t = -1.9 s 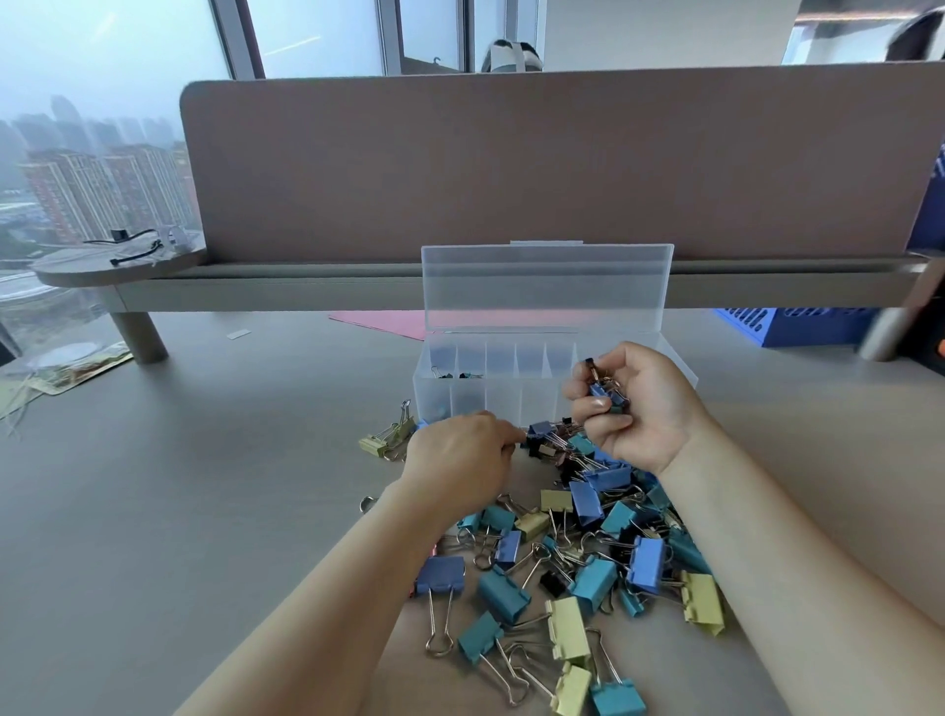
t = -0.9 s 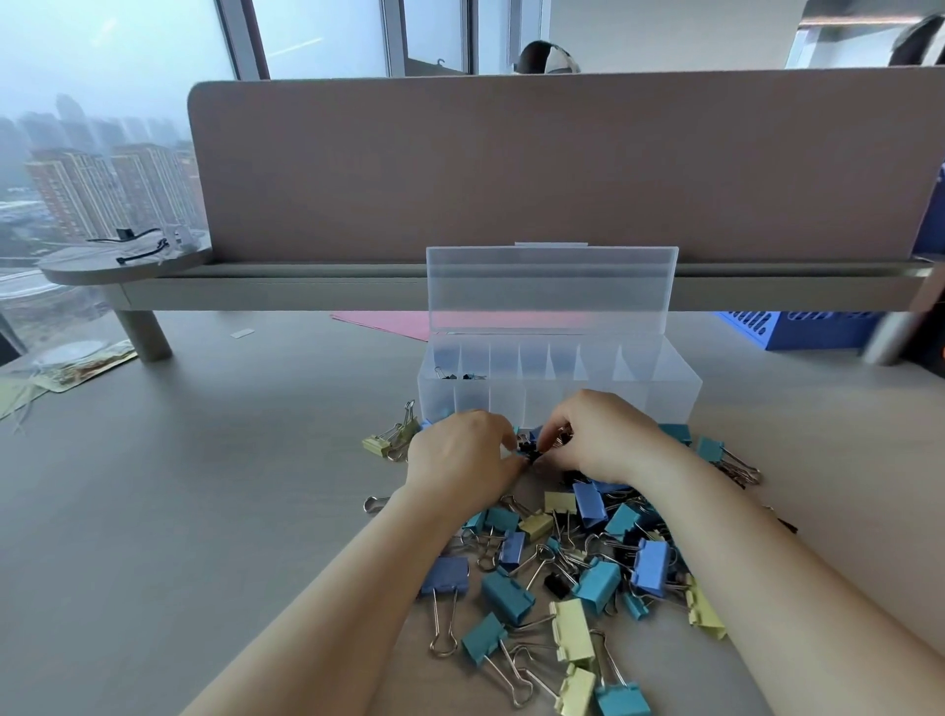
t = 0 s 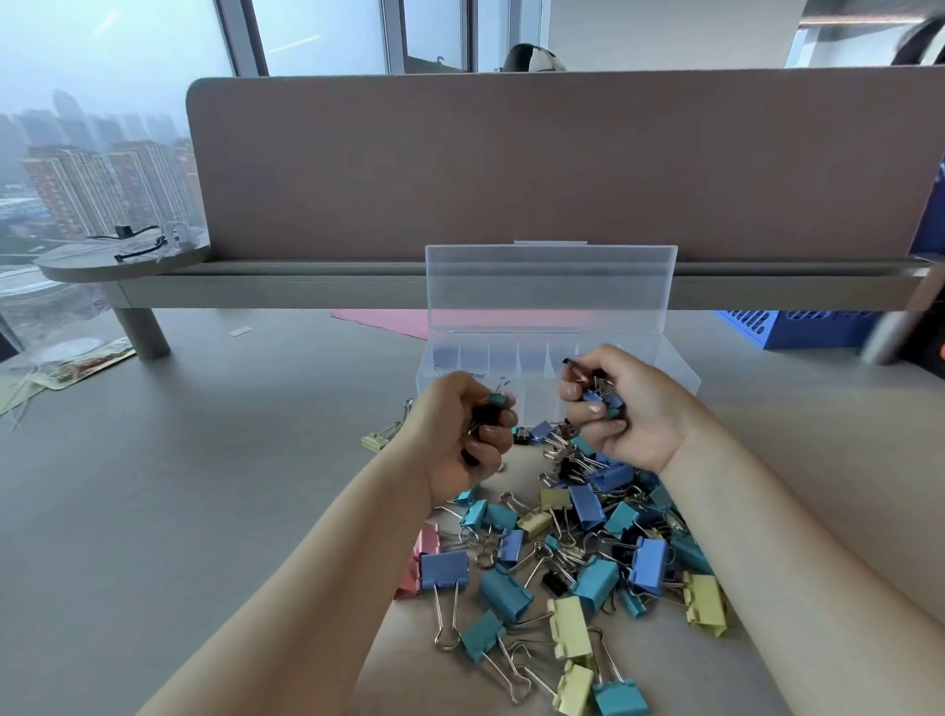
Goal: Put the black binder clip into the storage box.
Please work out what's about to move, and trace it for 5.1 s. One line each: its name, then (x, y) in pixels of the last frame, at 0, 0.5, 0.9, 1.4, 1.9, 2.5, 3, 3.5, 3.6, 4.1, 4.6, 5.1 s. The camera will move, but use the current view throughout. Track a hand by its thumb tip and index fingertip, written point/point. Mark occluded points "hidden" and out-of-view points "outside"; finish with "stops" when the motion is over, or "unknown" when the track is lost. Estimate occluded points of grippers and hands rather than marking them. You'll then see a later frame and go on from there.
handful of small blue and black binder clips: (602, 394) (594, 412) (578, 419) (571, 426) (555, 436) (562, 426) (565, 414) (538, 364) (520, 347) (495, 333) (520, 321) (506, 328)
handful of small black and teal binder clips: (486, 415) (476, 439) hidden hidden hidden hidden hidden (449, 351) (444, 338) (430, 366) (412, 340) (419, 328)
left hand: (490, 403)/(504, 406) (499, 392)/(526, 392) (516, 420)/(508, 409) (533, 434)/(526, 425) (524, 442)/(515, 434) (508, 468)/(500, 455) (513, 459)/(494, 454) (451, 333)/(445, 353) (447, 318)/(443, 338) (419, 305)/(454, 323) (411, 312)/(418, 308) (405, 290)/(435, 295)
right hand: (566, 371)/(570, 379) (548, 363)/(568, 387) (534, 450)/(564, 444) (534, 454)/(557, 449) (541, 447)/(553, 449) (542, 445)/(564, 453) (534, 428)/(550, 442) (518, 344)/(523, 348) (498, 325)/(505, 327) (477, 311)/(477, 315) (503, 305)/(499, 303) (500, 293)/(489, 306)

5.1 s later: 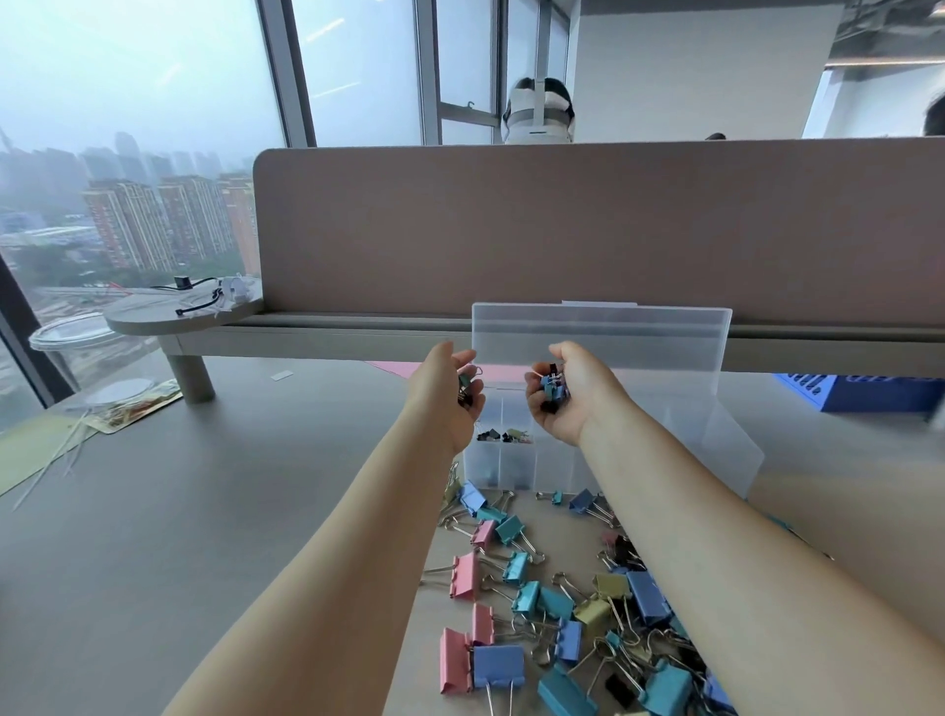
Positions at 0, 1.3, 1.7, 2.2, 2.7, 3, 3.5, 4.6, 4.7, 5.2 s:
handful of small blue and black binder clips: (552, 388) (516, 435) (516, 435) (516, 435) (516, 435) hidden hidden hidden hidden hidden
handful of small black and teal binder clips: (465, 388) (486, 435) (486, 435) (486, 435) (486, 435) hidden hidden hidden hidden hidden
large blue binder clip: (724, 681) (724, 681) (724, 681) (724, 681) (724, 681) (724, 681) (724, 681) (748, 691) (745, 687) (750, 698)
left hand: (452, 349)/(482, 356) (440, 331)/(498, 348) (417, 343)/(478, 363) (486, 485)/(493, 486) (497, 520)/(510, 516) (543, 581)/(546, 566) (616, 644)/(621, 618) (556, 616)/(572, 621) (559, 619)/(587, 618) (619, 602)/(603, 658)
right hand: (547, 354)/(537, 368) (558, 321)/(504, 370) (538, 324)/(504, 366) (567, 486)/(548, 485) (562, 526)/(539, 515) (568, 521)/(541, 519) (598, 527)/(591, 506) outside/(682, 691) outside/(685, 688) (677, 696)/(687, 682)

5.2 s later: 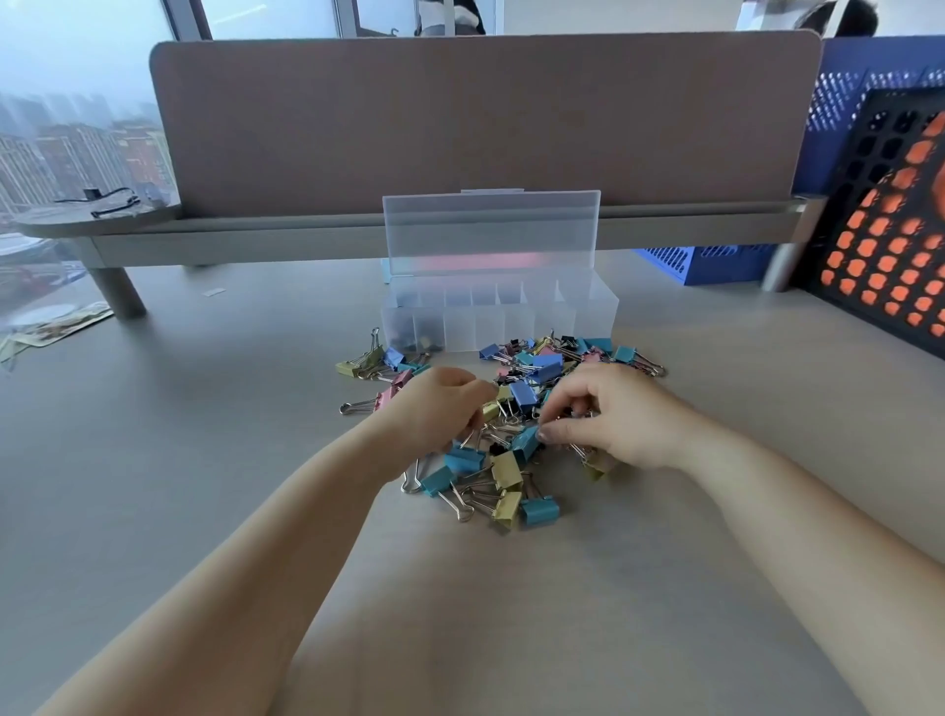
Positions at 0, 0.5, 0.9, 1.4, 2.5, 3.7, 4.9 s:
handful of small mixed-color binder clips: hidden (605, 402) hidden hidden (598, 367) (538, 426) hidden
left hand: (493, 387)/(480, 419) (545, 435)/(503, 424) (497, 402)/(472, 406) (508, 426)/(498, 425) (497, 416)/(499, 418) (493, 429)/(507, 409) (508, 388)/(510, 398)
right hand: (529, 434)/(538, 427) (562, 368)/(560, 379) (540, 400)/(566, 412) (533, 435)/(526, 425) (595, 337)/(569, 349) (502, 429)/(509, 416) (547, 439)/(561, 436)

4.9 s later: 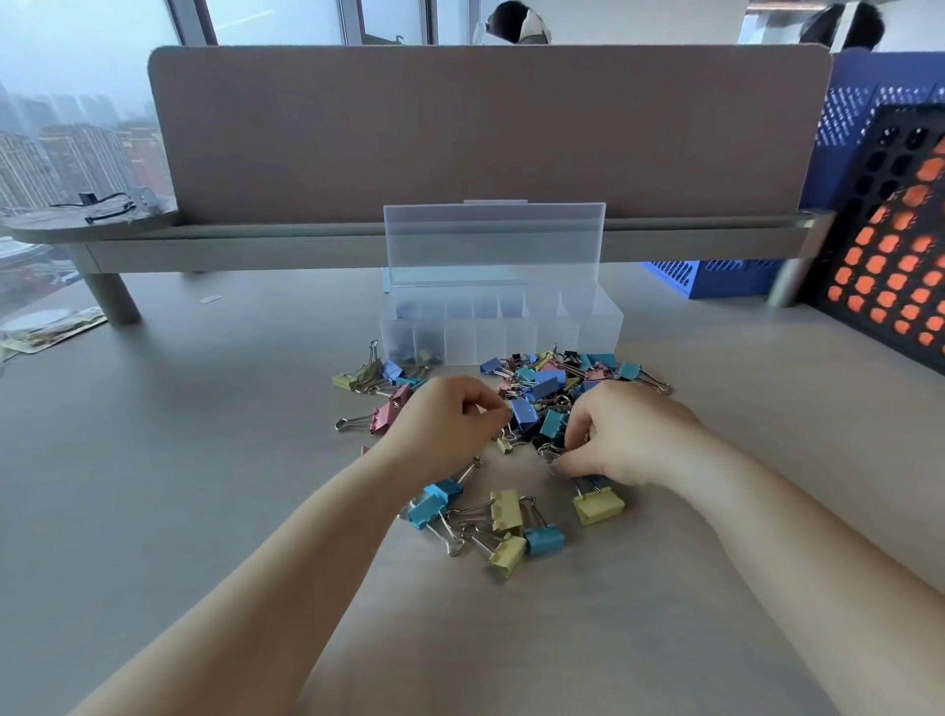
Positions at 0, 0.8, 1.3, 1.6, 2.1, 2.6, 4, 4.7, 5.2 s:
handful of small black binder clips: hidden hidden hidden hidden (481, 421) (470, 420) hidden (547, 450) (547, 455)
handful of small mixed-color binder clips: hidden hidden hidden hidden hidden (617, 427) hidden (640, 405) (633, 409)
left hand: (509, 408)/(512, 418) (509, 428)/(514, 418) (515, 434)/(514, 425) (512, 426)/(505, 431) (512, 387)/(516, 396) (511, 384)/(523, 387) (530, 453)/(523, 439) (576, 450)/(583, 425) (582, 461)/(573, 445)
right hand: (549, 462)/(564, 458) (603, 464)/(611, 461) (604, 478)/(615, 464) (597, 476)/(599, 459) (581, 410)/(601, 415) (562, 402)/(566, 405) (569, 444)/(600, 445) (605, 376)/(610, 388) (582, 393)/(617, 423)

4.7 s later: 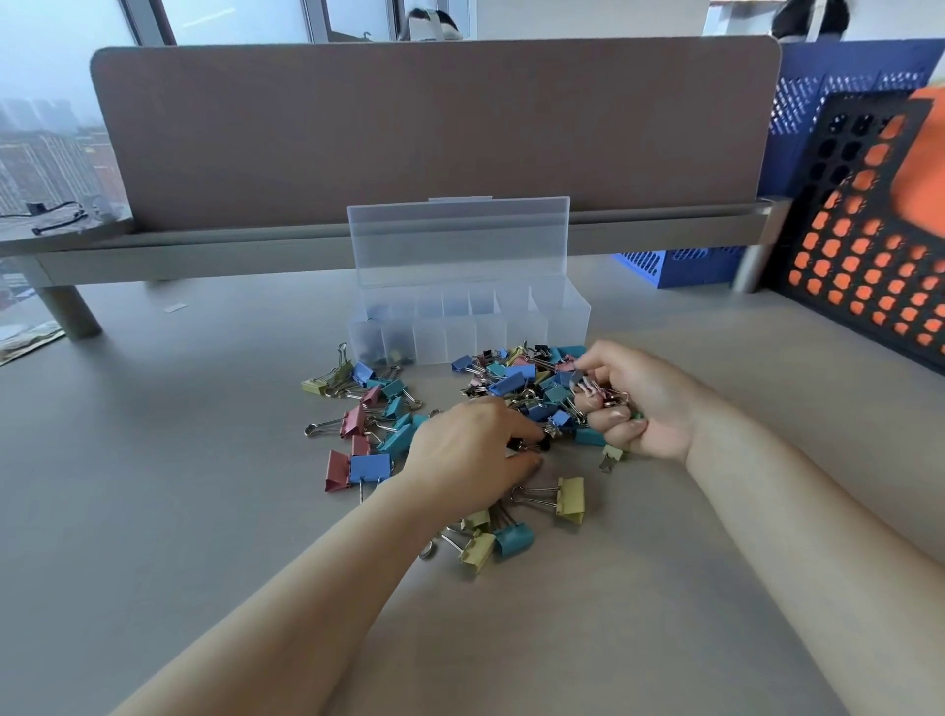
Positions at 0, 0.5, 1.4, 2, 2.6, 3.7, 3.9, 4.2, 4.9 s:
handful of small black binder clips: (517, 444) (517, 449) hidden hidden (468, 425) (505, 446) (505, 425) (480, 415) hidden
handful of small mixed-color binder clips: (605, 396) (599, 399) (588, 406) (582, 408) (606, 386) (635, 437) (633, 406) (590, 401) (567, 412)
left hand: (544, 443)/(551, 418) (551, 454)/(543, 438) (531, 464)/(498, 447) (518, 453)/(508, 438) (488, 397)/(502, 407) (513, 435)/(526, 427) (525, 422)/(525, 422) (485, 378)/(504, 393) (473, 400)/(479, 390)
right hand: (571, 369)/(576, 380) (548, 386)/(583, 414) (556, 427)/(546, 420) (541, 432)/(547, 430) (569, 361)/(570, 376) (610, 456)/(595, 450) (579, 417)/(580, 418) (585, 366)/(570, 380) (544, 419)/(528, 424)

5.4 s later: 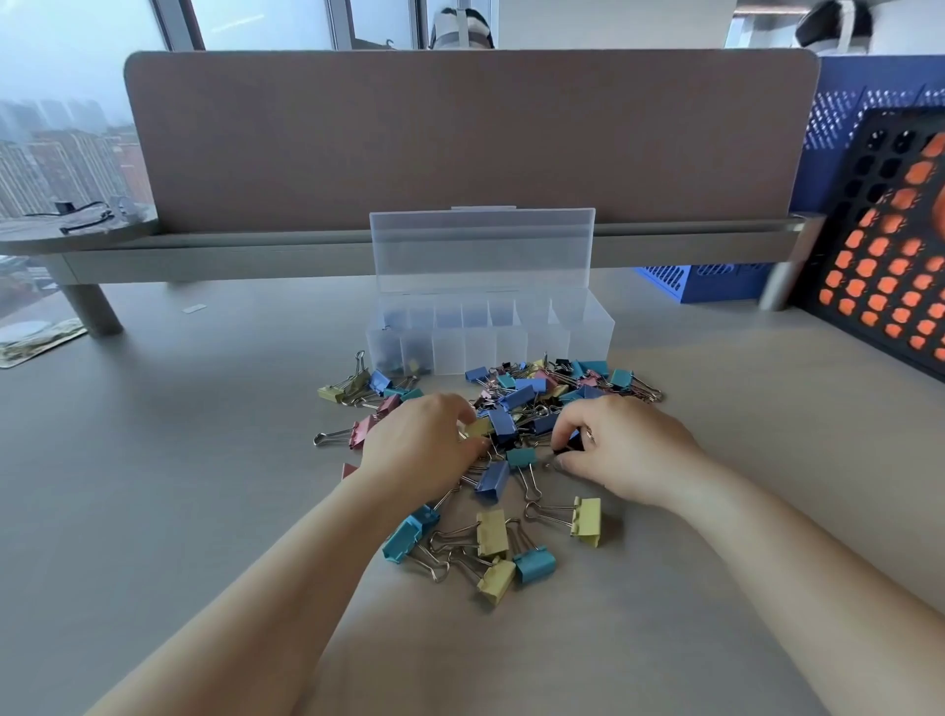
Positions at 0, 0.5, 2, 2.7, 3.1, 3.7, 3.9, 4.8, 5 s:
handful of small mixed-color binder clips: (579, 438) hidden hidden hidden hidden hidden (543, 399) (548, 404) (542, 423)
left hand: (486, 419)/(477, 399) (481, 414)/(475, 398) (447, 435)/(500, 416) (474, 422)/(475, 414) (462, 416)/(467, 413) (453, 414)/(478, 405) (462, 413)/(480, 405) (464, 429)/(471, 412) (453, 419)/(460, 401)
right hand: (547, 448)/(553, 443) (541, 418)/(553, 426) (499, 425)/(496, 429) (507, 424)/(486, 422) (491, 425)/(480, 410) (496, 434)/(497, 427) (497, 409)/(504, 417) (496, 417)/(510, 438) (489, 457)/(519, 456)

